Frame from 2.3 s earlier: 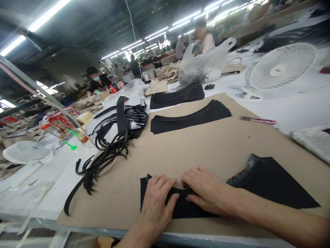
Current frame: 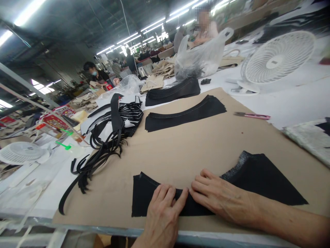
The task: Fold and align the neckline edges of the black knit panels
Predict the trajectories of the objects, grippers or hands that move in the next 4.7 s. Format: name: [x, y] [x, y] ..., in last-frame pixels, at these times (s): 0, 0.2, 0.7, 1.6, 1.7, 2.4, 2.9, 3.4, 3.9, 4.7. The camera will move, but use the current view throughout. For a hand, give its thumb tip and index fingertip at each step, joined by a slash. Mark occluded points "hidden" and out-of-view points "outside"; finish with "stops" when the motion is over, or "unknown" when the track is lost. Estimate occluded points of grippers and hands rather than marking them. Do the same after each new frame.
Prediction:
black curved knit panel: [194, 205] [194, 205] [195, 206] [195, 205] [195, 205] [196, 208] [201, 204] [204, 203] [210, 203] [216, 204]
left hand: [175, 205]/[188, 189] [172, 211]/[184, 191] [177, 205]/[184, 190] [175, 210]/[179, 193] [172, 211]/[177, 195] [175, 198]/[181, 187] [185, 194]/[199, 194] [190, 204]/[200, 191] [191, 204]/[203, 189] [202, 201]/[216, 190]
right hand: [199, 196]/[197, 202] [200, 197]/[200, 204] [203, 197]/[201, 206] [202, 194]/[196, 200] [200, 194]/[194, 191] [203, 196]/[199, 193] [208, 191]/[202, 194] [214, 189]/[213, 196] [223, 188]/[224, 196] [235, 186]/[237, 188]

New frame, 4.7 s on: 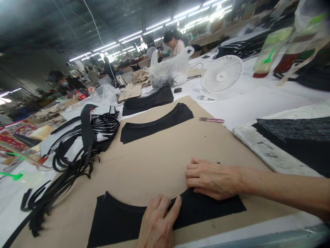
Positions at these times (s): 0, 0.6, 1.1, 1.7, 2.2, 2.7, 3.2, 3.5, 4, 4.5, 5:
black curved knit panel: [180, 212] [184, 213] [182, 213] [181, 210] [182, 211] [183, 208] [184, 207] [184, 206] [185, 206] [188, 204] [190, 202]
left hand: [169, 213]/[181, 198] [175, 209]/[188, 194] [179, 207]/[191, 189] [184, 201]/[195, 185] [190, 200]/[197, 182] [192, 194]/[199, 182] [191, 193]/[200, 179] [192, 193]/[201, 179] [196, 191]/[203, 176] [197, 189]/[204, 175] [200, 187]/[207, 175]
right hand: [196, 190]/[197, 192] [203, 186]/[203, 189] [202, 183]/[203, 184] [205, 182]/[204, 183] [210, 179]/[205, 183] [210, 178]/[207, 177] [210, 174]/[208, 173] [210, 170]/[208, 173] [213, 169]/[209, 175] [213, 168]/[208, 173] [218, 166]/[209, 172]

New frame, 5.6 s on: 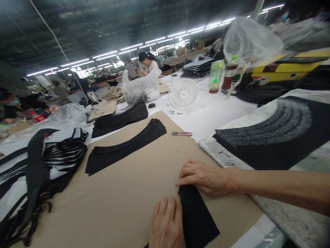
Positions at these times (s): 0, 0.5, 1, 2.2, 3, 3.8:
black curved knit panel: [168, 240] [168, 237] [168, 236] [166, 240] [165, 240] outside
left hand: [175, 213]/[179, 195] [176, 211]/[180, 192] [178, 207]/[181, 191] [179, 208]/[181, 191] [180, 209]/[181, 191] [174, 217]/[178, 192]
right hand: [190, 182]/[178, 188] [191, 186]/[178, 182] [187, 181]/[180, 181] [183, 179]/[182, 181] [185, 175]/[182, 178] [185, 171]/[179, 174]

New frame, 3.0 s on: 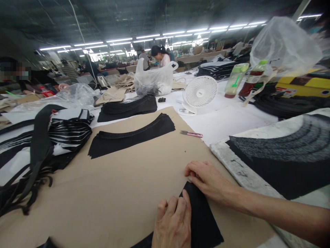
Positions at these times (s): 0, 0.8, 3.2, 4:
black curved knit panel: [165, 239] [160, 247] outside outside
left hand: [184, 210]/[187, 192] [176, 217]/[184, 193] outside/[96, 241] outside/[120, 245]
right hand: [193, 177]/[188, 179] [193, 173]/[186, 174] [176, 246]/[159, 234] outside

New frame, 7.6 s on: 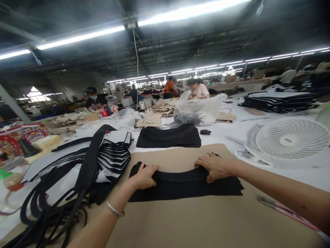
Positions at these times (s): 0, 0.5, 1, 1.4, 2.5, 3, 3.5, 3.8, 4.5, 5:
black curved knit panel: [180, 184] [180, 184] [170, 140] [167, 138] hidden hidden hidden hidden hidden hidden
stack of black knit panels: [181, 187] [182, 187] [170, 141] [167, 138] [171, 146] stops
left hand: [154, 183]/[161, 167] [160, 178]/[158, 173] [156, 140]/[154, 136] [163, 150]/[162, 147] unknown
right hand: [210, 183]/[196, 168] [213, 177]/[201, 171] [183, 140]/[184, 137] [186, 135]/[178, 131] unknown

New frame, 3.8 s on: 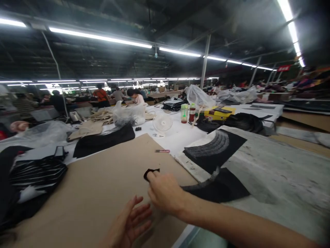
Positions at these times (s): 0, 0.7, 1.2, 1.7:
black knit panel with gray neckline edge: [209, 191] outside [128, 245] [135, 239]
left hand: [138, 196]/[144, 199] outside [102, 241]/[110, 228] [163, 217]/[167, 202]
right hand: [152, 187]/[150, 183] [141, 230]/[136, 228] [170, 182]/[164, 179] [169, 179]/[167, 181]

